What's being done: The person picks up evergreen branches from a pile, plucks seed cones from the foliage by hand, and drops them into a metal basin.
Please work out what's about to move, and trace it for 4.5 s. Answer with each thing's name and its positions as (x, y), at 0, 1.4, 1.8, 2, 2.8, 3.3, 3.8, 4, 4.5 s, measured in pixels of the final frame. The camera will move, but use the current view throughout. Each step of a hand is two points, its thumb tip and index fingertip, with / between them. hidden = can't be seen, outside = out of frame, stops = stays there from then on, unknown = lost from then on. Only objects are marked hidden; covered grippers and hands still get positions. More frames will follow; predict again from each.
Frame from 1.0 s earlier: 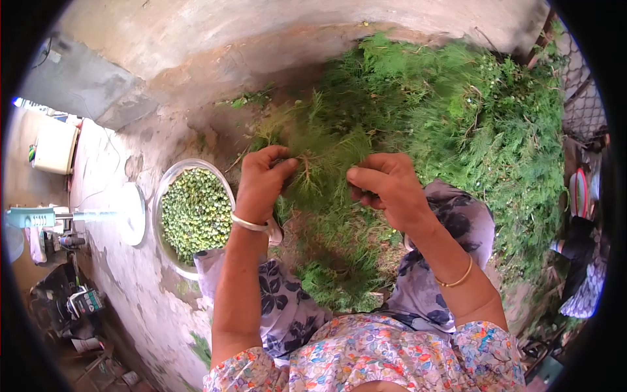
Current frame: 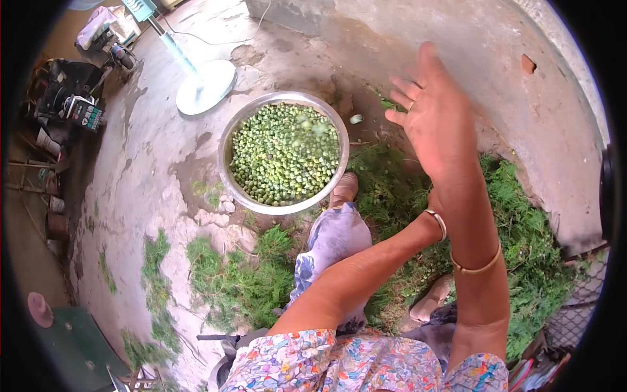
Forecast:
evergreen branch with cones: hidden (493, 199) (496, 216) (503, 215) (503, 217) (498, 216) stops
left hand: (463, 207)/(464, 202) (463, 190)/(467, 183) (484, 210)/(483, 220) (493, 221)/(491, 231) (498, 237)/(495, 240) (490, 258)/(486, 246) (486, 245)/(487, 241) stops
right hand: (432, 58)/(408, 71) (541, 233)/(521, 229) (508, 237)/(508, 231) (506, 238)/(506, 232) (502, 237)/(500, 233) (491, 237)/(492, 227) (495, 241)/(493, 238) (497, 240)/(496, 236) (503, 241)/(500, 236)

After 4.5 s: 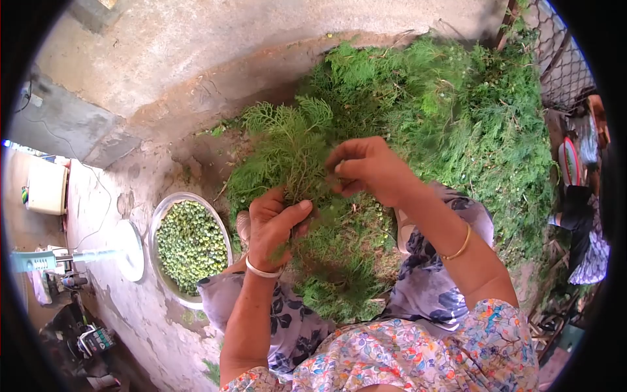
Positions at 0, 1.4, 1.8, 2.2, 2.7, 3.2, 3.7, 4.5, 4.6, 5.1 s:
evergreen branch with cones: (289, 160) (309, 175) (312, 179) (311, 181) (314, 172) (234, 138) (232, 143) (241, 150) (247, 146) (258, 144)
handful of green seed cones: (340, 169) (345, 149) (353, 154) (344, 150) (366, 149) (386, 149) (353, 176) (334, 183) (339, 173) (361, 162)
left hand: (306, 205)/(309, 194) (306, 206)/(306, 191) (311, 209)/(312, 194) (311, 210)/(312, 194) (295, 210)/(294, 197) (253, 185)/(255, 173) (250, 195)/(256, 184) (254, 202)/(264, 189) (260, 201)/(270, 189) (272, 199)/(279, 190)
right hand: (338, 168)/(332, 166) (349, 162)/(353, 144) (344, 167)/(348, 155) (335, 159)/(341, 155) (412, 85)/(413, 93) (379, 121)/(373, 136) (345, 145)/(338, 163) (323, 166)/(320, 167) (328, 152)/(327, 155) (343, 137)/(344, 143)

